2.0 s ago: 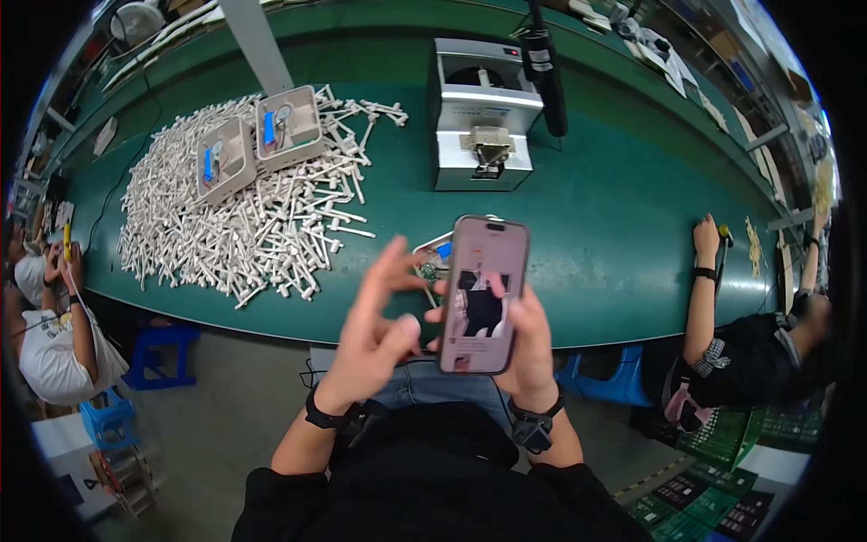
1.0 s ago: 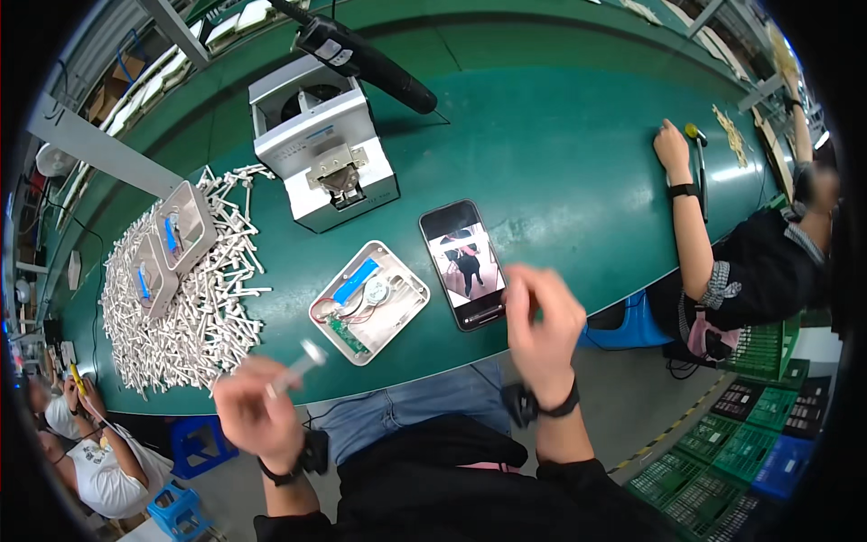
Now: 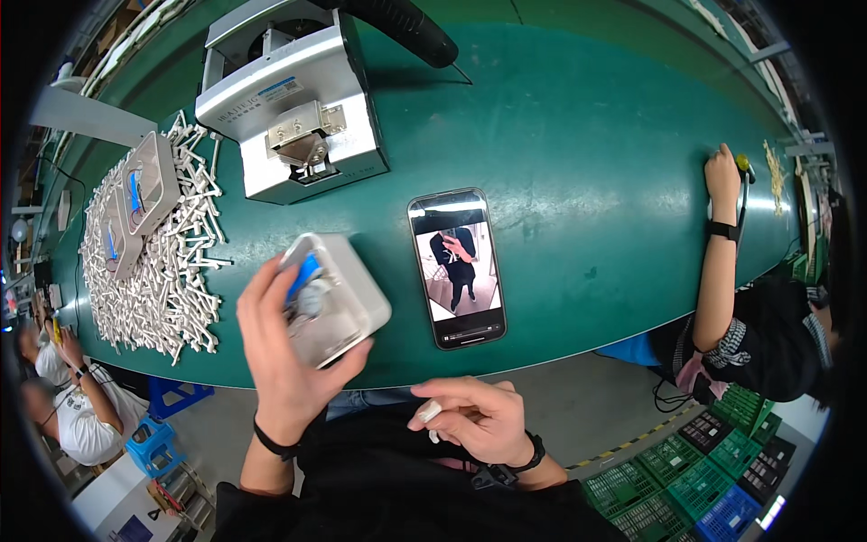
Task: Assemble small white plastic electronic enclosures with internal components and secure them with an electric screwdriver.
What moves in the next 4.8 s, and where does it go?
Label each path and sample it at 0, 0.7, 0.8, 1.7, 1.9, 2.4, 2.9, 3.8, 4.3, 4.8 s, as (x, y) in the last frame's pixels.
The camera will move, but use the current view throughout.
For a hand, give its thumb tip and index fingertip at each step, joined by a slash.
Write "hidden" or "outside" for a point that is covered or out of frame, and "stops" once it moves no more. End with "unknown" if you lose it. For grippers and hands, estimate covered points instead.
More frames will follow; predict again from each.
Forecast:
white plastic enclosure with blue battery: (329, 298) (304, 417) (313, 457) (304, 353) (321, 314) (351, 304) (333, 303) (334, 309) (347, 306) (348, 309)
black electric screwdriver: (402, 24) (402, 24) (402, 24) (402, 24) (402, 24) (402, 24) (402, 24) outside (121, 93) (85, 405)
small white plastic arm: (429, 416) (369, 422) hidden hidden hidden hidden hidden hidden hidden hidden
left hand: (358, 339)/(297, 266) (347, 394)/(325, 326) (340, 442)/(315, 373) (320, 378)/(274, 318) (332, 354)/(295, 288) (366, 350)/(325, 269) (357, 350)/(267, 261) (345, 356)/(273, 276) (349, 353)/(273, 274) (343, 359)/(270, 277)
right hand: (430, 411)/(416, 392) (378, 401)/(382, 403) (369, 404)/(375, 408) (412, 395)/(439, 400) (505, 321)/(521, 306) (477, 325)/(503, 260) (457, 274)/(535, 195) outside outside (112, 388)/(118, 313)

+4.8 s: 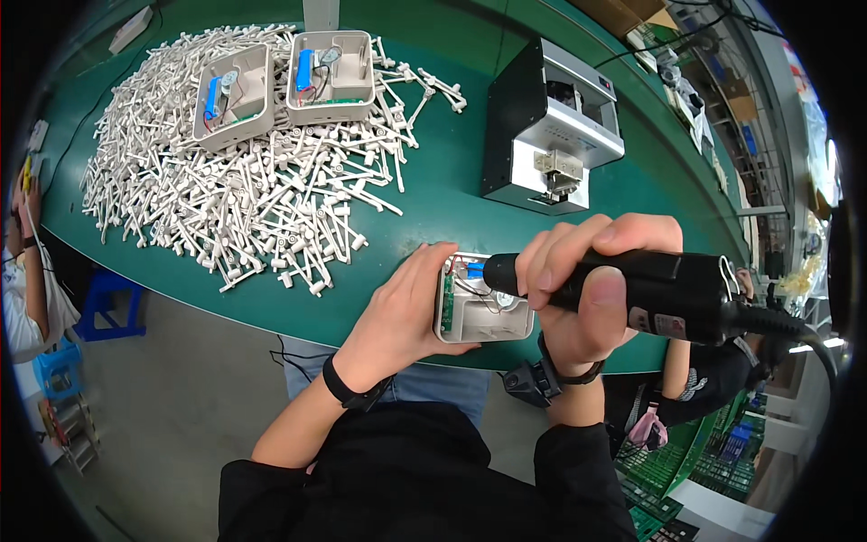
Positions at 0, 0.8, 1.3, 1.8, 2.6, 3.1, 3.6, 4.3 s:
white plastic enclosure with blue battery: (485, 298) (473, 299) (518, 7) (476, 17) (527, 35) stops
white plastic enclosure with blue battery: (329, 76) (329, 76) (329, 76) (329, 76) (296, 43) (410, 308) (451, 375) (478, 372)
black electric screwdriver: (623, 287) (571, 231) (692, 166) (628, 119) (636, 123) stops
small white plastic arm: hidden hidden hidden hidden (377, 183) (412, 341) (448, 397) hidden
left hand: (471, 338)/(454, 246) (457, 333)/(454, 242) outside/(450, 8) outside/(435, 10) (229, 20)/(320, 5) (336, 220)/(428, 220) (414, 287)/(481, 320) (434, 304)/(479, 328)
right hand: (609, 282)/(613, 227) (530, 214)/(554, 187) (696, 133)/(696, 125) (628, 96)/(643, 78) (389, 202)/(384, 175) (443, 346)/(442, 335) (476, 387)/(467, 381) (472, 420)/(475, 396)

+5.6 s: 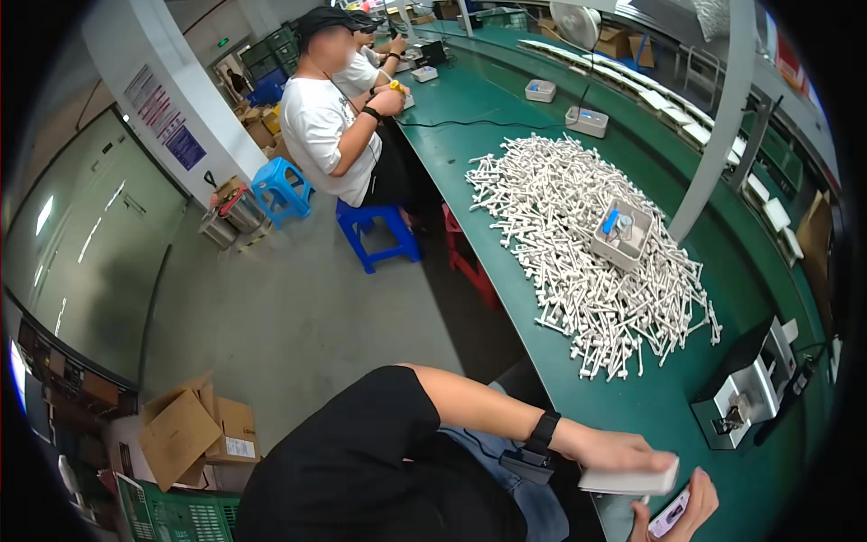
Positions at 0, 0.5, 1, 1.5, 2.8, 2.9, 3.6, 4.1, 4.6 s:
smartphone: (671, 512) (685, 499) (759, 436) stops
white plastic enclosure with blue battery: (629, 477) (665, 473) (681, 476) hidden (657, 457) (657, 458) (654, 449) stops
black electric screwdriver: (788, 393) (788, 393) (788, 393) (788, 393) (792, 395) (792, 394) (796, 403) (733, 475) (721, 495)
left hand: (669, 461)/(654, 481) (665, 501)/(666, 462) (670, 501)/(694, 438) (669, 506)/(696, 455) (607, 469)/(667, 408) (606, 470)/(666, 408) (604, 466)/(662, 396) (610, 457)/(666, 388) (612, 459)/(667, 391)
right hand: (651, 496)/(703, 473) (652, 496)/(715, 472) (680, 517)/(711, 534) (740, 489)/(761, 487) (779, 409)/(793, 387) (776, 408)/(790, 386) (798, 395)/(812, 386) (713, 495)/(748, 472) (702, 494)/(726, 487)

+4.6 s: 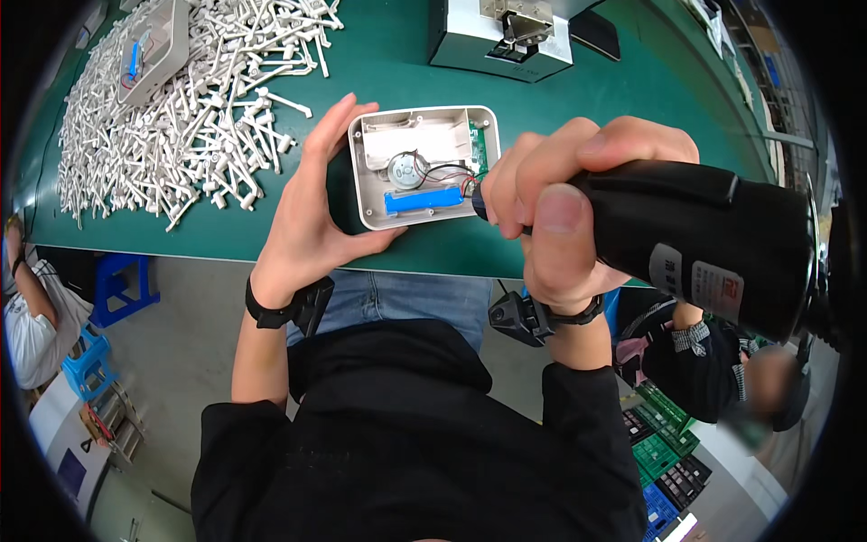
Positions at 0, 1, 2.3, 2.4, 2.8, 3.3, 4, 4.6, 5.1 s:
smartphone: (596, 34) (596, 34) (597, 33) hidden hidden hidden (656, 137) (605, 147) (610, 148)
white plastic enclosure with blue battery: (424, 167) outside outside stops
white plastic enclosure with blue battery: (152, 50) (152, 50) (154, 32) (131, 36) (305, 147) (359, 134) (360, 144) (347, 163) (337, 158)
black electric screwdriver: (650, 230) (688, 16) outside stops
left hand: (401, 221)/(357, 95) outside (189, 44)/(139, 14) (180, 45)/(125, 10) (295, 165)/(293, 74) (330, 154)/(358, 86) (326, 192)/(362, 145) (316, 226)/(316, 147) (298, 224)/(309, 148)
right hand: (592, 226)/(635, 161) (697, 3)/outside outside outside (597, 44)/(598, 3) (596, 51)/(603, 23) (662, 153)/(653, 128) (590, 196)/(631, 136) (601, 194)/(634, 137)

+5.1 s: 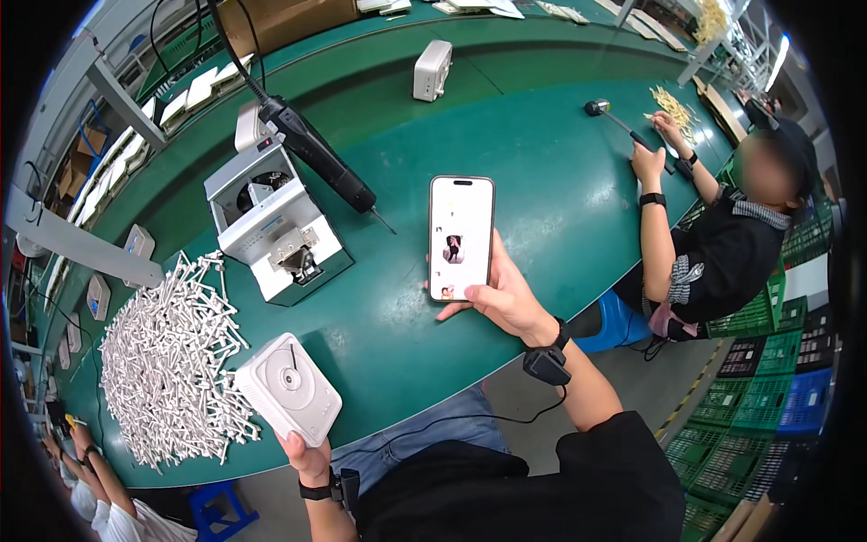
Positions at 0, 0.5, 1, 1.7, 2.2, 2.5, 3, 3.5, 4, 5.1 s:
smartphone: (461, 238) (459, 241) (460, 241) (460, 240) (460, 241) (470, 255) (486, 278) (502, 301) (497, 304) (498, 296)
white plastic enclosure with blue battery: (289, 390) (292, 390) (292, 390) (291, 390) (292, 390) (292, 390) (293, 390) (289, 385) (298, 380) (302, 377)

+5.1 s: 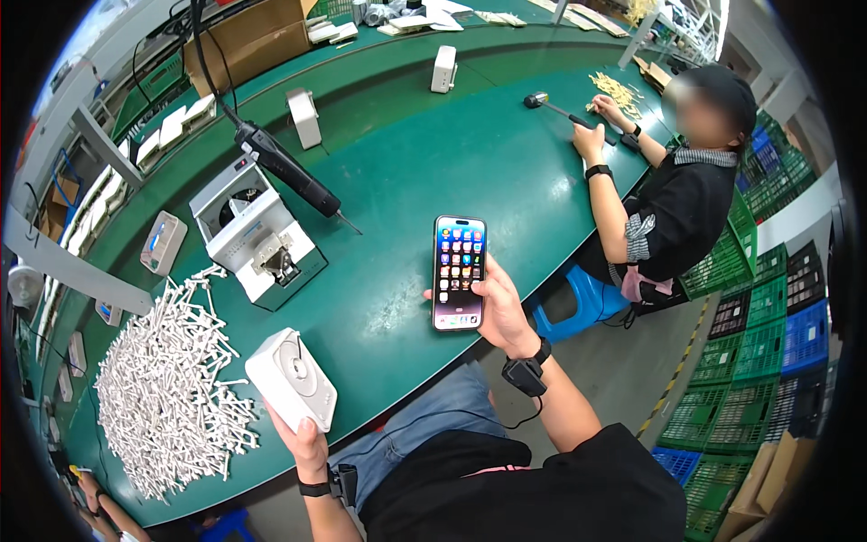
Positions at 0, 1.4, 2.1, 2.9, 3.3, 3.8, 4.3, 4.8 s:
smartphone: (459, 272) (444, 281) (419, 289) stops
white plastic enclosure with blue battery: (163, 243) (163, 243) (161, 219) (232, 351) (248, 343) (276, 338) (280, 335) (284, 324)
left hand: (302, 419)/(268, 378) (258, 341)/(235, 317) (180, 219)/(152, 219) (252, 380)/(197, 333) (268, 376)/(211, 331) (294, 380)/(240, 325) (305, 380)/(248, 326) (310, 366)/(252, 323)
right hand: (471, 279)/(454, 245) (456, 239)/(459, 237) (447, 269)/(443, 259) (452, 275)/(445, 260) (437, 263)/(417, 244) (449, 258)/(430, 250) (447, 268)/(439, 270) (451, 272)/(437, 273)

